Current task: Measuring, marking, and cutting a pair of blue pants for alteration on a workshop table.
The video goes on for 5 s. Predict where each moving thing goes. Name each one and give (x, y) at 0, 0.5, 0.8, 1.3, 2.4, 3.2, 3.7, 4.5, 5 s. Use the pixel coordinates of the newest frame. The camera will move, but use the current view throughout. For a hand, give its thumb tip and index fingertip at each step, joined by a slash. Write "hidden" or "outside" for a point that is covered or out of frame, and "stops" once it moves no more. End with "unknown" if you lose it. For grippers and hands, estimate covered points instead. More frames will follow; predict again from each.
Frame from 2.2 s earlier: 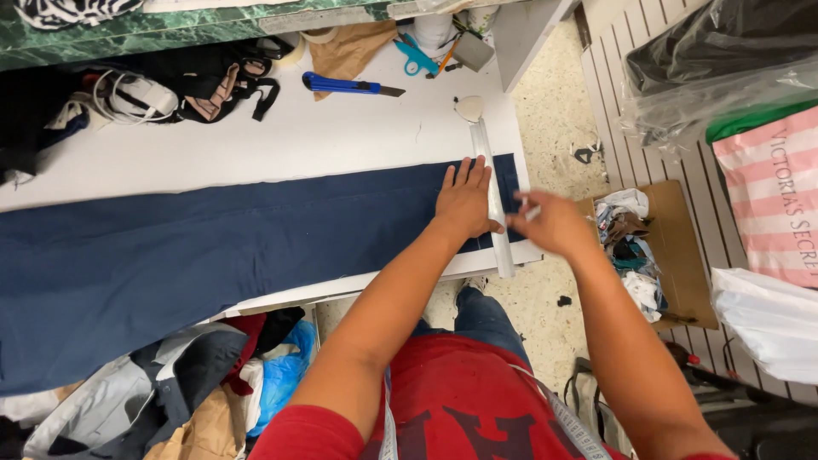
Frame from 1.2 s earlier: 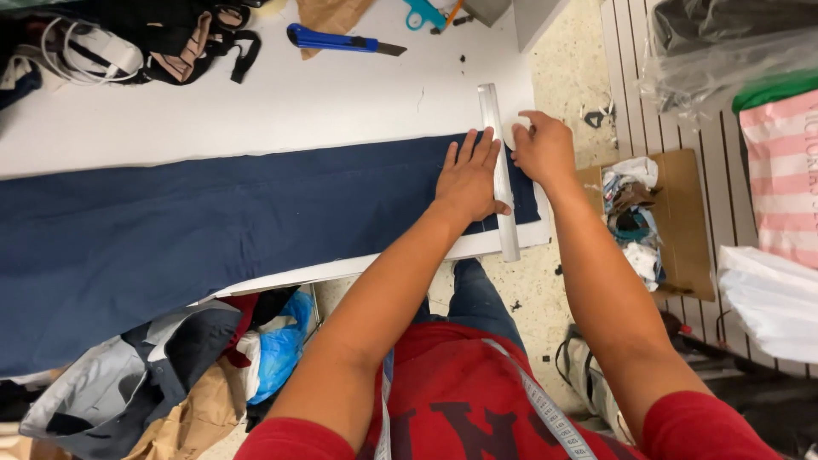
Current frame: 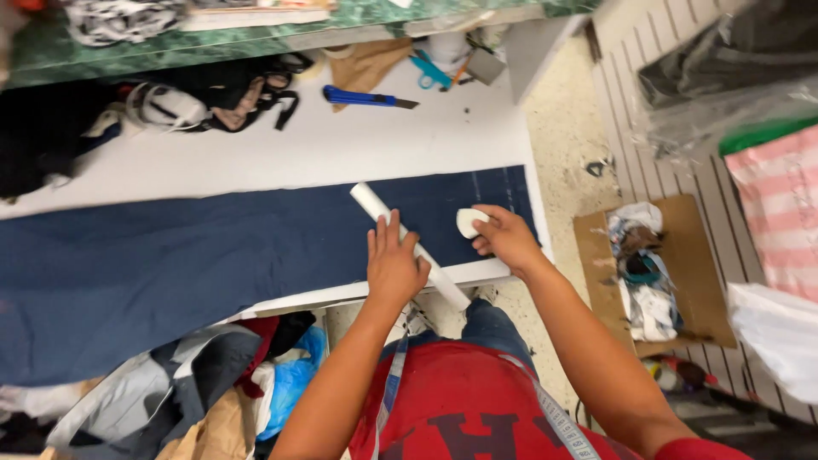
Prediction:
metal ruler: (409, 245) (380, 243) stops
white tailor's chalk: (470, 222) (397, 209) stops
large black-handled scissors: hidden hidden hidden (305, 118) (490, 242) (537, 285) (535, 342) (530, 268) (529, 264)
left hand: (421, 260)/(415, 236) (382, 264)/(366, 231) (379, 261)/(362, 227) (373, 263)/(355, 229) outside (198, 353)/(178, 339) (495, 215)/(487, 181) (509, 217)/(491, 178) (507, 215)/(490, 177)
right hand: (476, 224)/(475, 211) (349, 106)/(350, 91) (279, 79)/(282, 69) (328, 156)/(332, 161) (502, 287)/(496, 278) (548, 323)/(526, 302) (555, 373)/(522, 359) (519, 304)/(523, 292) (520, 305)/(524, 296)

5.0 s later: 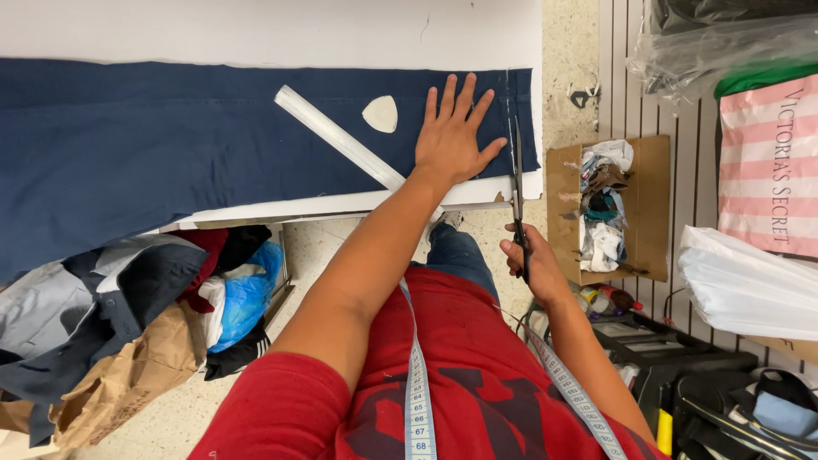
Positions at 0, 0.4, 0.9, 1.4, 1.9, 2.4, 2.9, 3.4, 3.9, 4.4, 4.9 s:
large black-handled scissors: (518, 198) (518, 198) (526, 196) (522, 193) (519, 208) (516, 203) (516, 203) (513, 209) (507, 222) (506, 226) (503, 215)
left hand: (505, 139)/(490, 91) (469, 169)/(470, 129) (66, 87)/outside outside (123, 140)/(103, 111) (490, 122)/(475, 97) (496, 126)/(479, 94) (501, 149)/(483, 107) (497, 166)/(482, 124) (497, 170)/(482, 126) (495, 178)/(483, 135)
right hand: (502, 242)/(506, 232) (505, 240)/(506, 229) (518, 242)/(514, 232) (513, 234)/(513, 230) (515, 255)/(512, 239) (500, 247)/(509, 233) (499, 251)/(505, 244) (494, 252)/(501, 240) (489, 266)/(495, 258) (489, 267)/(494, 262) (481, 254)/(487, 247)

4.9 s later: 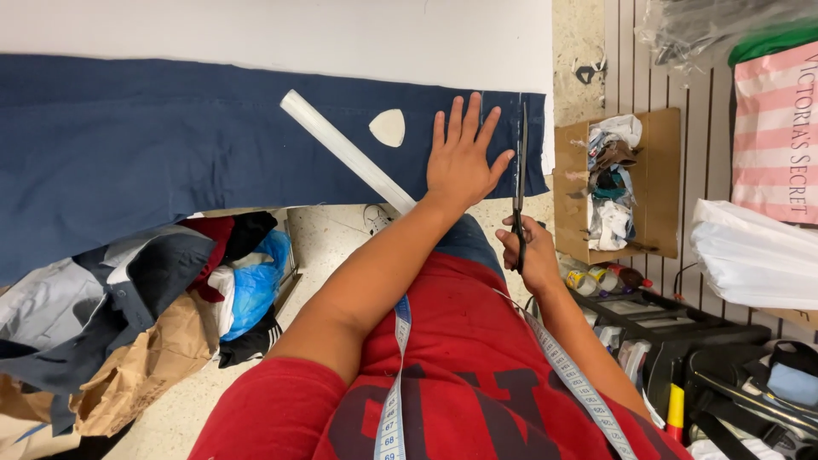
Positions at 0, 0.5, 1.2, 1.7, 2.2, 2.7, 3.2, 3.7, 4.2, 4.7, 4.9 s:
large black-handled scissors: (519, 192) (519, 190) (517, 197) (516, 203) (518, 192) (519, 193) (519, 184) (523, 178) (522, 176) (524, 132) (521, 145)
strip of blue hem fabric: hidden hidden hidden hidden hidden hidden (537, 168) (537, 168) (537, 168) (547, 179) (547, 197)
left hand: (512, 153)/(498, 108) (512, 164)/(498, 117) (511, 171)/(498, 125) (512, 180)/(499, 134) (510, 186)/(502, 142) (510, 186)/(499, 141) (509, 185)/(498, 139) (510, 184)/(497, 138) (509, 184)/(497, 139) (553, 181)/(570, 170) (567, 168)/(565, 173)
right hand: (498, 233)/(503, 225) (494, 224)/(502, 214) (492, 232)/(501, 232) (493, 244)/(498, 234) (490, 229)/(500, 230) (496, 232)/(504, 230) (496, 224)/(506, 223) (500, 212)/(507, 216) stops

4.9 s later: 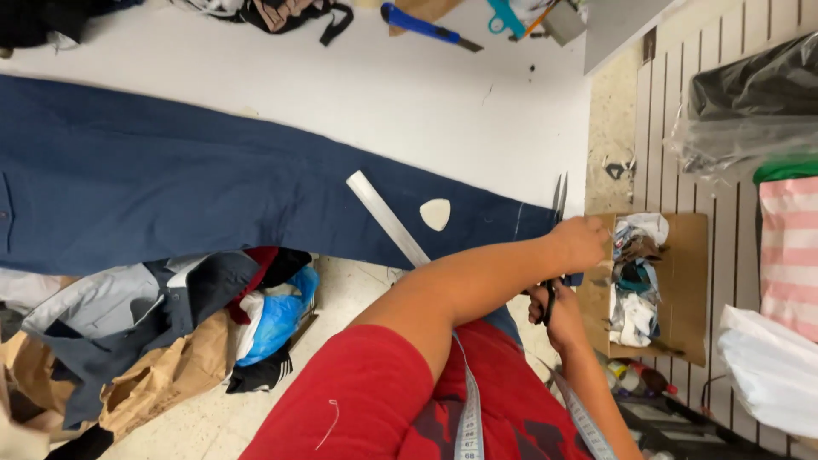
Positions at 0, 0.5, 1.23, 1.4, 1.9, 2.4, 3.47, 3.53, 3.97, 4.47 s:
blue pants: (243, 183) (243, 183) (243, 183) (243, 183) (243, 183) (243, 183) (252, 189) (265, 189) (316, 221) hidden
metal ruler: (392, 224) (392, 224) (436, 257) (425, 232) (267, 18) outside stops
white tailor's chalk: (436, 215) (436, 215) (437, 210) (446, 211) (468, 221) (471, 225) (466, 141) stops
large black-handled scissors: (556, 224) (572, 265) (503, 102) stops
left hand: (596, 253)/(593, 257) (397, 55)/outside (375, 232)/(378, 234) (358, 218)/(360, 215) (285, 72)/(282, 70) (397, 188)/(390, 167) (353, 224)/(343, 230) (354, 224)/(344, 230) (409, 242)/(387, 225) unknown
right hand: (528, 284)/(536, 291) (553, 298)/(574, 283) (430, 235)/(426, 206) (441, 237)/(433, 202) (472, 233)/(475, 211) (461, 236)/(475, 208) (509, 184)/(516, 159) (516, 207)/(522, 179) (514, 211)/(492, 172) (332, 380)/(251, 291)

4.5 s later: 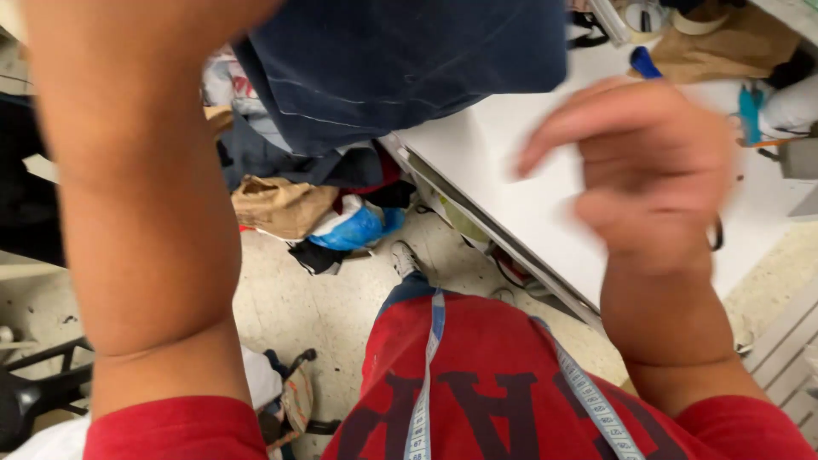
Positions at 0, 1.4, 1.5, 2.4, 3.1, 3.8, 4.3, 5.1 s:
blue pants: hidden (384, 189) (394, 159) (370, 115) outside stops
white tailor's chalk: (626, 194) (626, 194) (626, 194) (626, 194) (626, 194) (626, 194) (626, 194) (735, 173)
dark gray pants with light lining: (300, 164) (300, 164) (300, 164) (300, 164) (300, 164) (441, 191) (454, 138) (483, 131)
right hand: (554, 201)/(542, 115) (359, 134)/(344, 115) (357, 117)/(345, 105) (373, 140)/(403, 106) (390, 104)/(407, 91) (413, 138)/(418, 125) (513, 139)/(531, 111) (741, 171)/(762, 158)

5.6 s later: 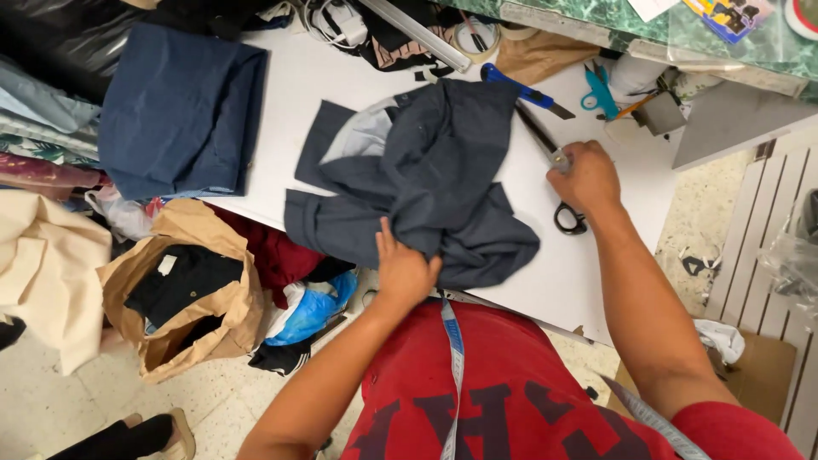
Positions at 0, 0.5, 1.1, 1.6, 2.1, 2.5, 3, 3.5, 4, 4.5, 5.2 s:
blue pants: (182, 112) (182, 112) (182, 112) (182, 112) (167, 113) (172, 140) (189, 196) (175, 244) (244, 245) (252, 250) (252, 250)
large black-handled scissors: (556, 160) (537, 74) hidden hidden hidden hidden hidden hidden hidden hidden hidden
dark gray pants with light lining: (415, 179) (423, 188) (420, 211) (481, 168) (484, 175) (485, 173) (485, 173) (485, 173) (485, 173) (485, 173) (449, 237)
brown paper bag: (182, 291) (182, 291) (182, 291) (182, 291) (182, 291) (182, 291) (147, 297) (177, 307) (166, 302) stops
left hand: (438, 258)/(409, 252) (448, 263)/(426, 228) (458, 244)/(437, 210) (402, 192)/(387, 167) (177, 164)/(174, 156) (182, 199)/(115, 176) (245, 290)/(228, 259) (165, 325)/(175, 328) (248, 304)/(212, 287) (353, 247)/(355, 221) (416, 205)/(417, 194)
right hand: (555, 171)/(568, 152) (505, 39)/(517, 16) (472, 248)/(476, 234) (515, 235)/(524, 232) (514, 241)/(521, 236) (407, 210)/(409, 190) (189, 217)/(216, 196) (163, 248)/(178, 208) (272, 271)/(267, 257) (458, 263)/(499, 228) (457, 331)/(453, 299)

